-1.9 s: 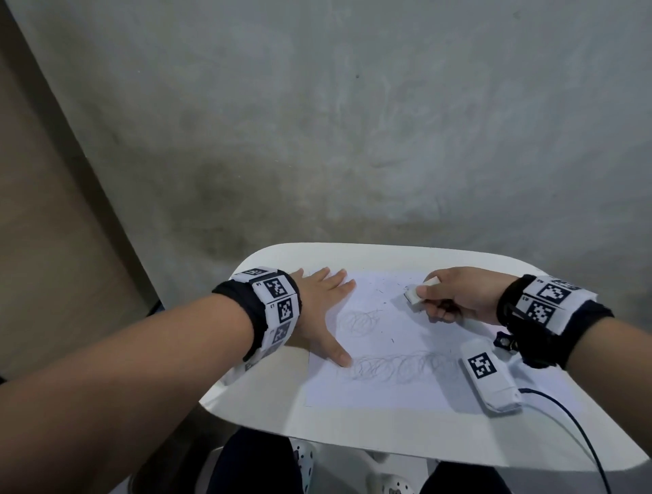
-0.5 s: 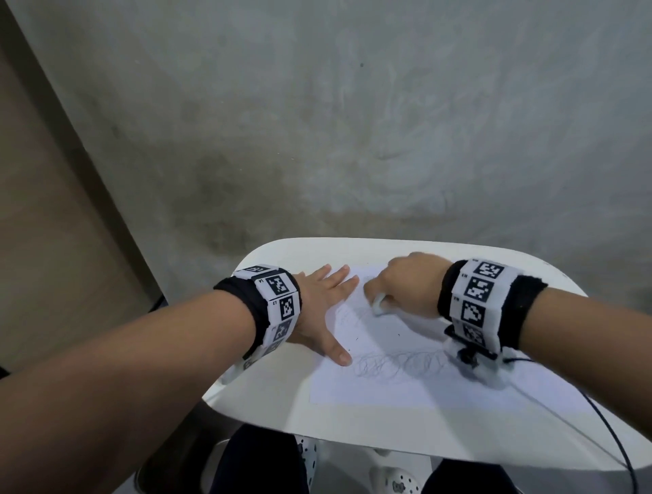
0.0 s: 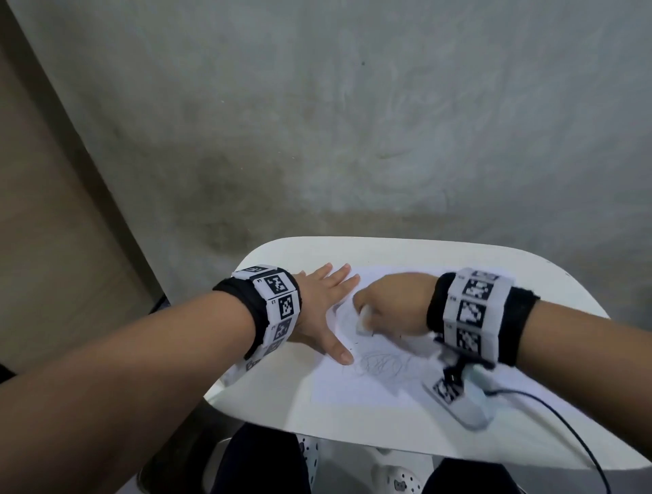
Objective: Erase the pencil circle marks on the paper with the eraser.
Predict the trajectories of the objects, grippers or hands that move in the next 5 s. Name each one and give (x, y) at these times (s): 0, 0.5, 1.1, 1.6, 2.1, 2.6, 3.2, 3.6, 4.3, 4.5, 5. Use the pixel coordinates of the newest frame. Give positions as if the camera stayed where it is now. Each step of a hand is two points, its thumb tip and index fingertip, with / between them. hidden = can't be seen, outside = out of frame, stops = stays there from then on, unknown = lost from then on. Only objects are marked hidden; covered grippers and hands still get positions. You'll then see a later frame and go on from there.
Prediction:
white eraser: (365, 321) (355, 323) (349, 320) (348, 318) (374, 289) (359, 295) (333, 317) (348, 295) (341, 328) (353, 319) (385, 297)
right hand: (383, 327)/(369, 320) (370, 324)/(369, 320) (354, 319)/(345, 307) (353, 312)/(345, 300) (381, 284)/(385, 289) (361, 290)/(362, 289) (342, 309)/(339, 299) (343, 293)/(349, 285) (345, 319)/(345, 309) (356, 308)/(359, 305) (387, 290)/(394, 297)

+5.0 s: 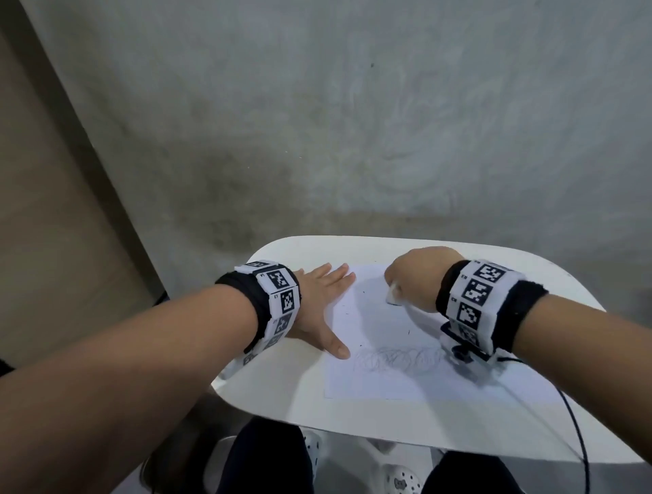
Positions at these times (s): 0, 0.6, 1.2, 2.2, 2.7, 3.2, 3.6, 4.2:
white eraser: (393, 295) (410, 297) (468, 291) (465, 290) (374, 328) (370, 325) (367, 323) hidden
white paper sheet with pencil scribbles: (427, 333) (431, 332) (439, 330) (439, 329) (430, 318) stops
left hand: (343, 356)/(353, 272) (343, 356)/(353, 273) (398, 407)/(433, 349) (369, 352)/(375, 284) (342, 375)/(373, 290) stops
right hand: (395, 289)/(402, 295) (419, 292)/(422, 299) (467, 292)/(474, 304) (462, 297)/(460, 299) (374, 322)/(361, 314) (351, 341)/(343, 322) (362, 323)/(361, 312) (366, 339)/(363, 339)

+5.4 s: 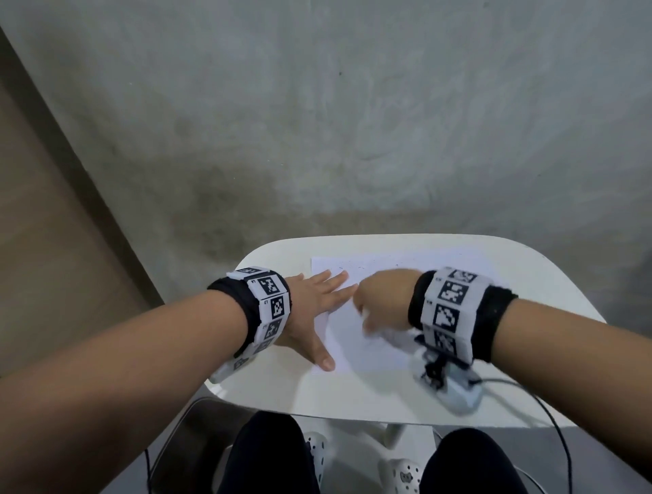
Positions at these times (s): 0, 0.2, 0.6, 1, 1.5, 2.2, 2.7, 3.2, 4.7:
white eraser: (368, 325) (364, 320) (358, 311) (359, 323) (360, 342) (387, 317) (382, 323) (430, 280) hidden
left hand: (326, 366)/(354, 284) (327, 368)/(354, 283) (330, 369)/(358, 283) (325, 366)/(356, 282) (326, 367)/(355, 285) (327, 367)/(353, 284) (326, 367)/(354, 285) (330, 364)/(355, 287) (357, 372)/(376, 291)
right hand: (367, 325)/(370, 320) (357, 334)/(358, 329) (357, 310)/(354, 301) (337, 339)/(332, 330) (366, 334)/(368, 335) (383, 312)/(388, 310) (383, 322)/(388, 319) (423, 278)/(431, 289) (379, 317)/(378, 312)

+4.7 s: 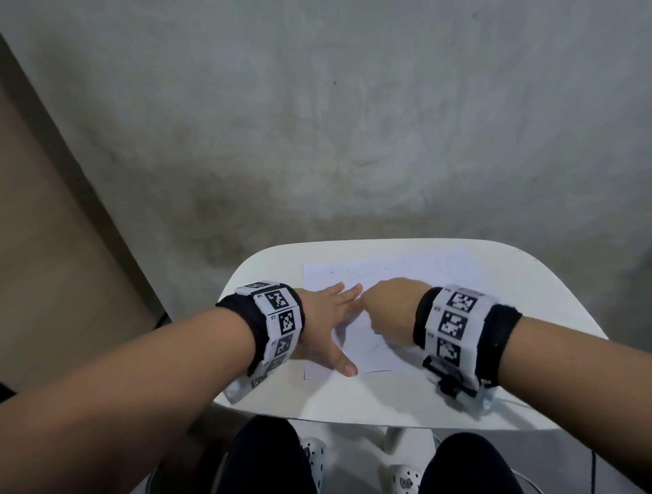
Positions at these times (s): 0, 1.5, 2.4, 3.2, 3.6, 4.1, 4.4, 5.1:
white eraser: hidden hidden (393, 325) (395, 327) (400, 324) (407, 320) (402, 326) (429, 290)
left hand: (352, 375)/(371, 295) (339, 382)/(368, 296) (340, 382)/(365, 294) (340, 381)/(367, 296) (339, 381)/(365, 296) (339, 381)/(366, 295) (338, 381)/(365, 296) (328, 388)/(353, 300)
right hand: (374, 321)/(374, 316) (353, 351)/(344, 341) (389, 320)/(397, 316) (389, 326)/(398, 320) (389, 323)/(401, 324) (402, 315)/(407, 313) (399, 321)/(404, 319) (427, 289)/(436, 301)

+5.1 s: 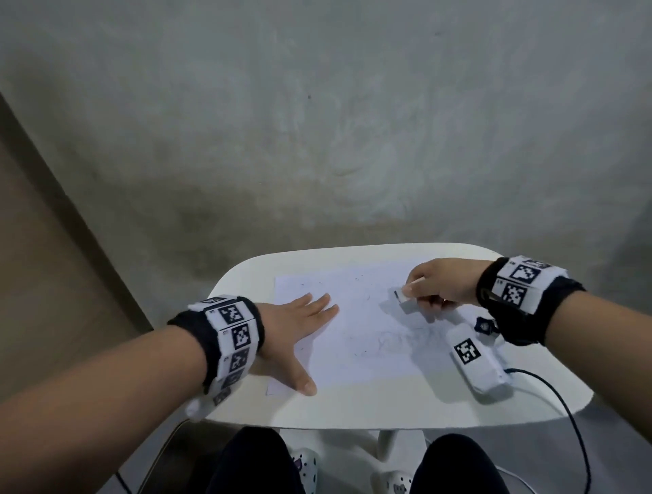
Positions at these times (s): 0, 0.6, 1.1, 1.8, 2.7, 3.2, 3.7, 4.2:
white eraser: (405, 293) (378, 323) (356, 341) hidden (350, 358) (360, 363) (372, 345) (383, 329)
white paper sheet with pencil scribbles: (369, 321) (363, 323) (356, 319) stops
left hand: (309, 396)/(334, 306) (334, 376)/(366, 295) (334, 375)/(360, 291) stops
right hand: (404, 293)/(413, 304) (365, 309)/(363, 310) (357, 335)/(344, 328) (351, 328)/(346, 318) (352, 348)/(348, 341) (365, 344)/(376, 351) (368, 333)/(377, 340) (381, 321)/(387, 321)

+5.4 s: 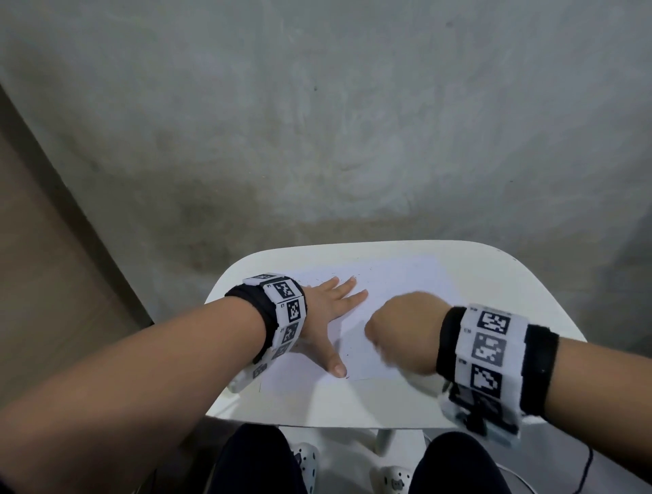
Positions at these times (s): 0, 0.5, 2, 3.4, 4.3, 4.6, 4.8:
white eraser: (385, 356) (401, 329) (405, 309) (416, 324) (416, 346) (422, 339) (448, 299)
left hand: (337, 376)/(365, 292) (337, 374)/(364, 291) (385, 365)/(406, 280) (380, 365)/(397, 282) stops
right hand: (387, 344)/(391, 344) (405, 322)/(408, 323) (404, 311)/(397, 309) (419, 318)/(407, 316) (416, 337)/(414, 339) (420, 336)/(418, 337) (449, 304)/(449, 299)

